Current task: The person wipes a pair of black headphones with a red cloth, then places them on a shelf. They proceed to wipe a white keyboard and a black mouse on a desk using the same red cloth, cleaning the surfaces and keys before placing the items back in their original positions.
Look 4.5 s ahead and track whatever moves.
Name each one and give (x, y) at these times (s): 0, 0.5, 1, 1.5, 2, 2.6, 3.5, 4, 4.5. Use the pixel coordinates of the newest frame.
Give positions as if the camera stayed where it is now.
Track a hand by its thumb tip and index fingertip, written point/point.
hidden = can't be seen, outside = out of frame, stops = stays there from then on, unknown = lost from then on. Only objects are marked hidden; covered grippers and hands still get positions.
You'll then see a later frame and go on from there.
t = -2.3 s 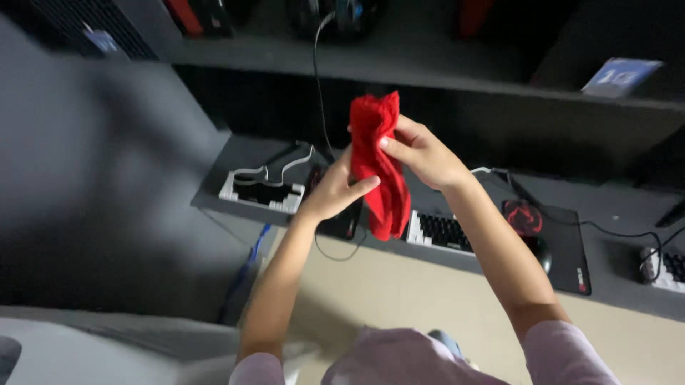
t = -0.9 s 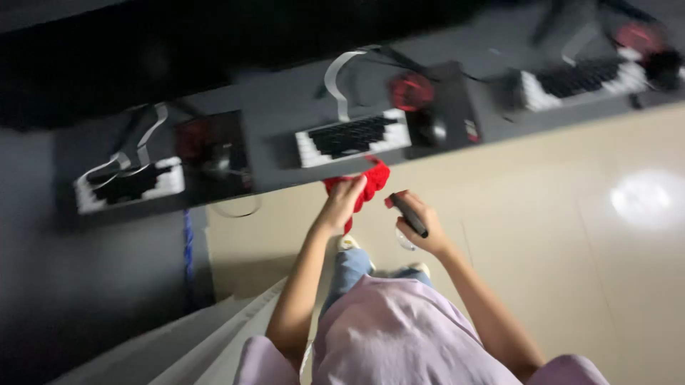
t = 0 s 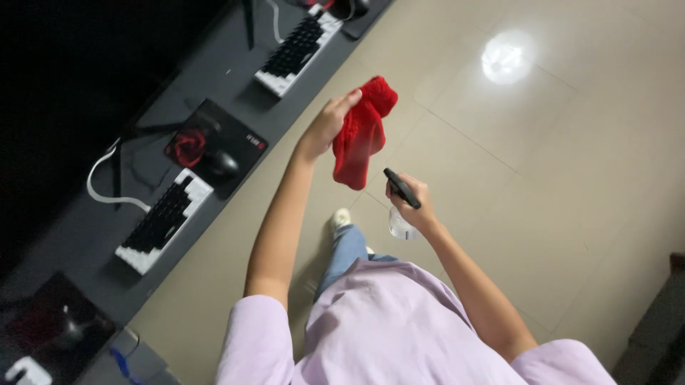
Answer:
red cloth: (362, 130) (329, 122) (340, 112) (357, 142) (352, 125) (349, 140) (373, 124) (410, 100) (320, 3)
clear spray bottle with black nozzle: (401, 210) (383, 214) (384, 211) (399, 194) (405, 131) (338, 78) outside stops
left hand: (356, 92)/(369, 108) (302, 74)/(326, 76) (315, 69)/(333, 69) (344, 94)/(363, 96) (326, 99)/(338, 103) (315, 112)/(329, 124) (315, 90)/(337, 101) (348, 2)/(346, 27) outside
right hand: (397, 200)/(390, 193) (384, 195)/(376, 185) (387, 193)/(379, 182) (401, 177)/(393, 167) (387, 133)/(377, 122) (330, 93)/(327, 49) (391, 123)/(381, 120) (411, 92)/(372, 81) (321, 5)/outside

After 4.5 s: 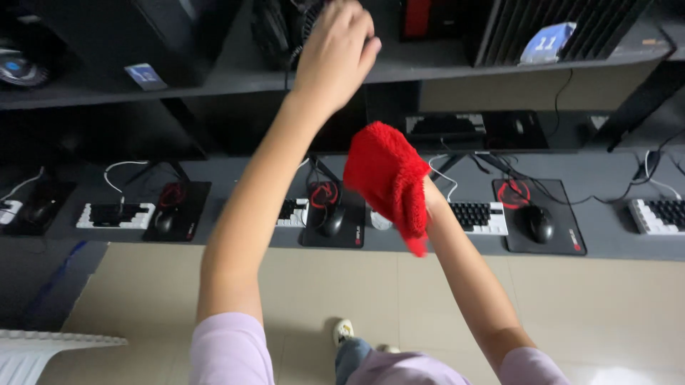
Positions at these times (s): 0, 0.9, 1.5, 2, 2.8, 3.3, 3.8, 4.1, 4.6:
red cloth: (387, 180) (380, 171) (366, 235) (371, 256) (386, 241) (381, 205) (394, 238) (393, 219) (408, 233)
black headphones: (289, 30) (368, 52) (306, 187) (279, 196) (300, 205) (332, 190) (355, 192) (367, 221) (381, 257)
left hand: (377, 46)/(364, 35) (383, 94)/(349, 60) (329, 193)/(318, 169) (279, 198)/(293, 180) (283, 209)/(310, 191) (349, 217)/(358, 199) (352, 211)/(366, 201) (387, 259)/(381, 247) (398, 268)/(389, 261)
right hand: (384, 181)/(372, 159) (366, 146)/(357, 137) (365, 222)/(359, 217) (371, 252)/(362, 247) (378, 262)/(379, 228) (363, 203)/(370, 178) (368, 263)/(373, 227) (385, 228)/(386, 206) (384, 203)/(372, 198)

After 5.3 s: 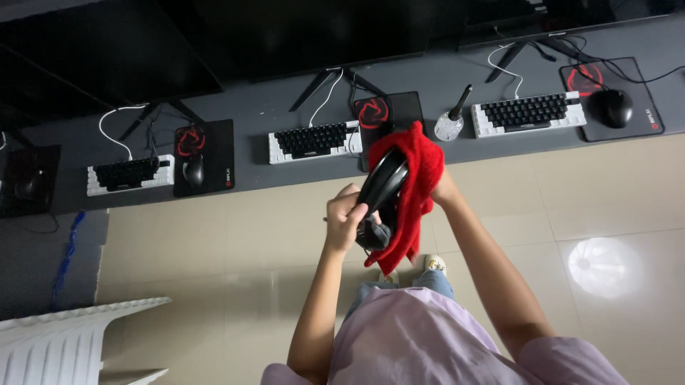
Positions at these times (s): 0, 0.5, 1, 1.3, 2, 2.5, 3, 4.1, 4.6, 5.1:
red cloth: (415, 184) (424, 195) (414, 183) (390, 201) (391, 211) (358, 240) (361, 177) (346, 179) (327, 180) (341, 159)
black headphones: (381, 201) (375, 187) (350, 172) (332, 173) (345, 161) (355, 171) (359, 117) (342, 140) (301, 133) (310, 133)
left hand: (366, 207)/(375, 215) (312, 177)/(329, 181) (368, 190)/(382, 176) (342, 187)/(363, 174) (368, 188)/(353, 176) (369, 207)/(343, 191) (323, 155)/(308, 137) (298, 147)/(297, 138) (272, 147)/(276, 146) (292, 145)/(295, 143)
right hand: (405, 165)/(401, 144) (397, 184)/(398, 179) (392, 192)/(396, 175) (372, 221)/(369, 202) (387, 196)/(375, 191) (337, 202)/(319, 195) (339, 172)/(331, 150) (337, 176)/(325, 176) (318, 199)/(299, 175) (319, 163)/(313, 152)

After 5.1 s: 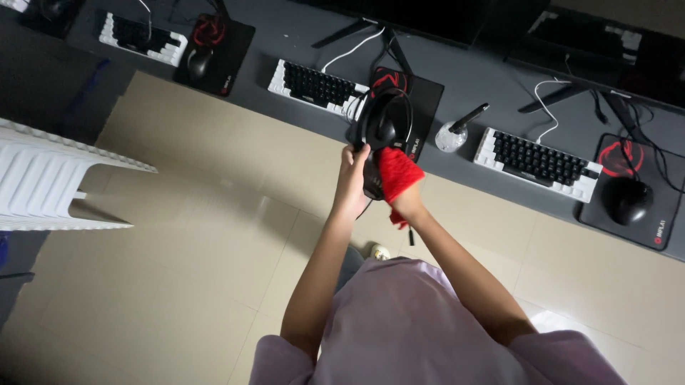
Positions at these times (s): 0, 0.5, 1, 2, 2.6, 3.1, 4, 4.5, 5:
red cloth: (398, 176) (424, 176) (454, 159) (419, 203) (442, 226) (433, 248) (450, 215) (486, 220) (463, 193)
black headphones: (381, 141) (386, 157) (368, 136) (459, 176) (471, 176) (476, 220) (468, 176) (443, 195) (433, 233)
left hand: (361, 147)/(363, 144) (353, 163)/(377, 162) (339, 145)/(356, 141) (419, 193)/(410, 166) (422, 181)/(418, 157) (439, 210)/(452, 178) (430, 169)/(437, 168) (441, 206)/(433, 184) (448, 232)/(447, 207)
right hand: (376, 171)/(376, 158) (425, 147)/(408, 144) (489, 155)/(460, 135) (398, 189)/(398, 172) (421, 221)/(433, 198) (414, 231)/(437, 207) (428, 222)/(433, 205) (492, 213)/(501, 202) (481, 185)/(489, 161)

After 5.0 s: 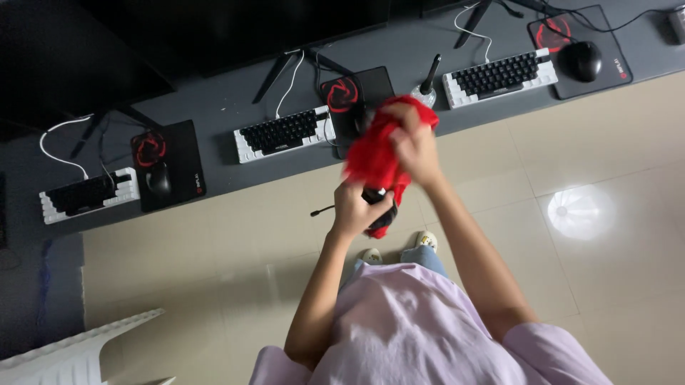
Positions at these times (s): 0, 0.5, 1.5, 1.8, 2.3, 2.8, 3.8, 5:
red cloth: (381, 153) (398, 191) (396, 156) (388, 167) (397, 155) (387, 162) (412, 220) (354, 190)
black headphones: (379, 203) (366, 162) (377, 183) (375, 187) (382, 187) (379, 182) (406, 181) (298, 172)
left hand: (391, 194)/(377, 173) (367, 179)/(356, 159) (384, 192)/(372, 169) (383, 194)/(373, 158) (387, 201)/(378, 180) (380, 193)/(376, 173) (410, 197)/(388, 155) (308, 177)/(290, 165)
right hand: (391, 137)/(385, 111) (402, 173)/(378, 169) (394, 179)/(390, 174) (386, 197)/(380, 187) (395, 171)/(393, 153) (389, 171)/(388, 159) (416, 206)/(406, 186) (367, 195)/(354, 183)

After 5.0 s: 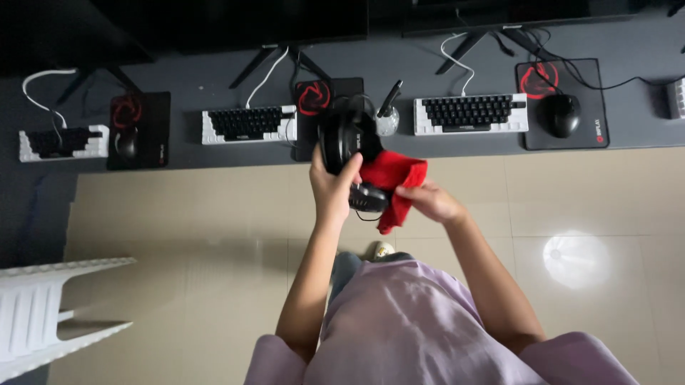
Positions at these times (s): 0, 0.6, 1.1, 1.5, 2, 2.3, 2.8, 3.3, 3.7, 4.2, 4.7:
red cloth: (394, 181) (399, 144) (370, 170) (368, 206) (377, 218) (392, 232) (431, 189) (433, 207) (440, 238) (438, 206) (467, 151)
black headphones: (352, 150) (353, 152) (324, 132) (314, 137) (324, 160) (339, 178) (374, 170) (416, 144) (407, 133) (429, 130) outside
left hand: (360, 156)/(345, 142) (364, 170)/(352, 147) (328, 131)/(315, 125) (302, 131)/(293, 131) (326, 159)/(307, 145) (323, 169)/(325, 162) (372, 168)/(361, 157) (426, 148)/(419, 133) (400, 123)/(396, 112) (426, 150)/(420, 106) (541, 54)/outside
right hand: (406, 187)/(395, 174) (386, 147)/(377, 136) (375, 173)/(368, 159) (368, 191)/(362, 171) (381, 222)/(375, 211) (408, 227)/(398, 216) (459, 184)/(442, 166) (441, 194)/(437, 190) (447, 216)/(443, 221) (459, 200)/(448, 199) (474, 88)/(580, 18)

